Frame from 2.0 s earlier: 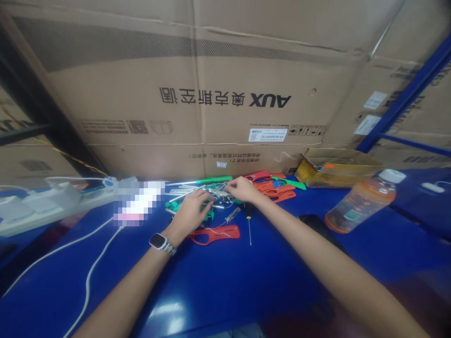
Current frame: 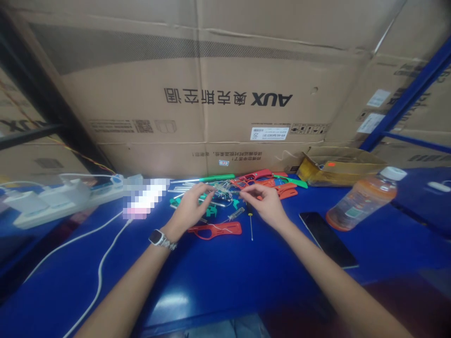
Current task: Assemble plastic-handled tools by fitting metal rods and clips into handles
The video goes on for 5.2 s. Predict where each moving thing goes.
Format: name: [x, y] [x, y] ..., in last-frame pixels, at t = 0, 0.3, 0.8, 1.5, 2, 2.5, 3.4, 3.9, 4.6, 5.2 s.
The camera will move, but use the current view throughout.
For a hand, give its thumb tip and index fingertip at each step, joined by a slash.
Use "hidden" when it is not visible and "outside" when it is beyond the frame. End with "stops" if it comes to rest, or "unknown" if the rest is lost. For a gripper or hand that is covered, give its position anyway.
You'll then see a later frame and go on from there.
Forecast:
silver metal tube: [202, 220] [202, 220] [187, 219] [192, 222] [195, 222] [195, 221] [193, 222] [195, 226] [190, 225] [191, 225]
small black igniter with thin wire: [241, 192] [233, 208] [231, 217] [235, 215] [232, 217] [230, 217] [227, 219] [228, 223] [218, 224] [218, 224]
left hand: [214, 193]/[216, 192] [196, 202]/[202, 195] [203, 221]/[208, 222] [204, 220]/[206, 222] [208, 222]/[212, 222] [211, 222]/[214, 223] [207, 215]/[207, 221] [210, 228]/[208, 226] stops
right hand: [242, 193]/[241, 193] [234, 211]/[232, 209] [233, 219]/[230, 218] [239, 216]/[235, 216] [233, 217]/[230, 216] [232, 216]/[232, 218] [230, 221]/[231, 222] [231, 227]/[231, 228] [217, 226]/[220, 228] [216, 224]/[222, 229]

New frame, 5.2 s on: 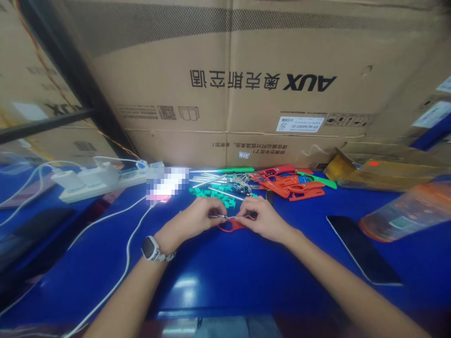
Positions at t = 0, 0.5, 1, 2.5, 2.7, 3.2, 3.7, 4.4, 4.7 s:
silver metal tube: [210, 215] [208, 213] [203, 213] [203, 211] [203, 211] [204, 211] [202, 212] [205, 210] [203, 206]
small black igniter with thin wire: [237, 217] [237, 217] [228, 218] [221, 213] [222, 213] hidden hidden [241, 208] [243, 204]
left hand: [227, 220]/[226, 218] [226, 217]/[228, 218] [214, 220]/[218, 215] [211, 215]/[215, 213] [212, 213]/[217, 213] [212, 212]/[217, 218] [207, 212]/[215, 214] [219, 216]/[218, 209] [223, 206]/[221, 200]
right hand: [236, 217]/[241, 222] [236, 220]/[236, 220] [228, 217]/[230, 221] [222, 214]/[220, 216] [222, 213]/[221, 215] [219, 220]/[223, 219] [222, 213]/[218, 205] [243, 208]/[243, 211] [248, 205]/[250, 210]

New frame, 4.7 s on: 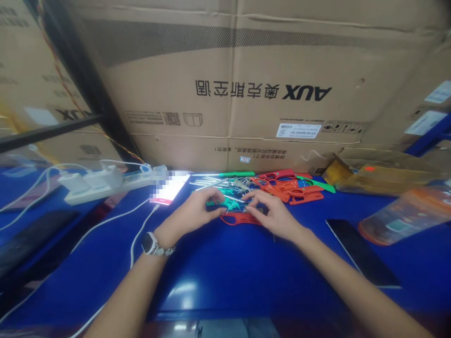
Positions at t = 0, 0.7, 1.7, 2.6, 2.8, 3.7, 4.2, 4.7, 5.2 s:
silver metal tube: [206, 208] [208, 211] [200, 214] [205, 214] [205, 214] [203, 214] [203, 215] [203, 214] [198, 212]
small black igniter with thin wire: [245, 207] [240, 211] [243, 213] [243, 215] [247, 215] [245, 215] stops
left hand: [226, 209]/[223, 203] [230, 212]/[229, 215] [227, 201]/[226, 200] [219, 217]/[219, 208] [218, 217]/[221, 213] [216, 215]/[221, 215] [215, 215]/[220, 215] [218, 214]/[220, 218] [236, 218]/[238, 215]
right hand: [249, 208]/[252, 213] [240, 215]/[235, 210] [243, 215]/[241, 215] [244, 220]/[243, 220] [250, 221]/[247, 220] [246, 222]/[243, 223] [246, 220]/[241, 221] [244, 223]/[239, 221] [249, 225]/[240, 221]

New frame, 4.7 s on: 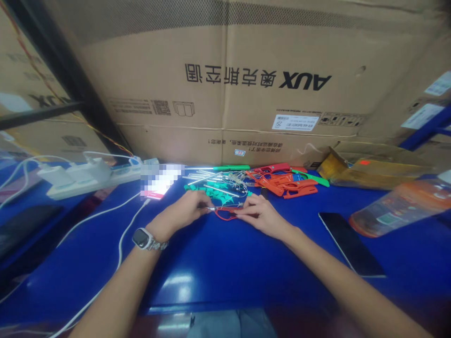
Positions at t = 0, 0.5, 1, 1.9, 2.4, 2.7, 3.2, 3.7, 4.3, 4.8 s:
silver metal tube: [195, 208] [190, 207] [189, 207] [186, 209] stops
left hand: [211, 209]/[213, 212] [229, 212]/[231, 209] [229, 212]/[230, 218] [229, 213]/[230, 220] [230, 217]/[222, 216] stops
right hand: [238, 217]/[232, 215] [242, 219]/[233, 215] [243, 224]/[232, 212] [242, 222]/[234, 218] [242, 216]/[233, 214] [243, 215]/[233, 211] [243, 203]/[239, 202] [240, 202]/[236, 199] [242, 209]/[236, 208] [242, 211]/[235, 208]

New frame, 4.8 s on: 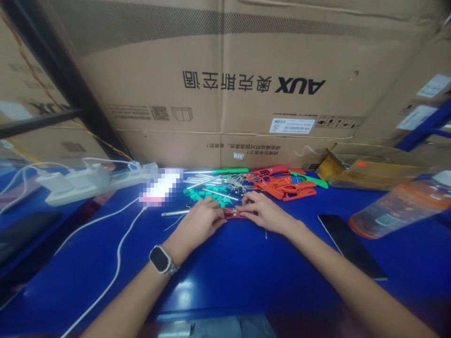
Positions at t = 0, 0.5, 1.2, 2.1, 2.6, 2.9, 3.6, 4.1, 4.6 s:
red plastic handle shell: [231, 214] [230, 214] [242, 214] [222, 212] [225, 215] stops
left hand: [227, 220]/[223, 223] [225, 215]/[221, 205] [239, 219]/[244, 211] [212, 210]/[216, 205] [214, 211]/[220, 209] [219, 218]/[219, 213] [215, 212]/[215, 216] [216, 216]/[224, 211] [222, 219]/[223, 217]
right hand: [241, 215]/[234, 211] [244, 214]/[237, 200] [251, 223]/[246, 208] [222, 199]/[222, 200] [234, 210]/[229, 211] [236, 210]/[230, 210] [236, 214]/[234, 216] stops

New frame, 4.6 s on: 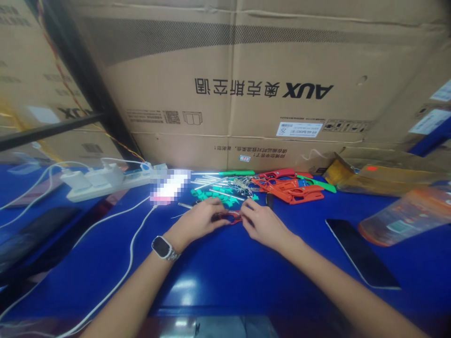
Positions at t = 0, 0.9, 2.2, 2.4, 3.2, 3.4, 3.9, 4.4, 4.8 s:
red plastic handle shell: [235, 217] [233, 219] [236, 218] [237, 217] [236, 217] [237, 216] [240, 216] [239, 215] [244, 214]
left hand: [229, 220]/[229, 217] [221, 214]/[223, 221] [230, 224]/[224, 223] [230, 220]/[227, 219] [223, 218]/[231, 215] [234, 222]/[232, 217] [233, 222]/[234, 219] [237, 223]/[234, 211] [242, 224]/[247, 213]
right hand: [244, 217]/[242, 219] [243, 217]/[242, 220] [245, 215]/[244, 219] [245, 213]/[244, 217] [246, 214]/[244, 218] [247, 214]/[245, 218] [255, 226]/[245, 215] stops

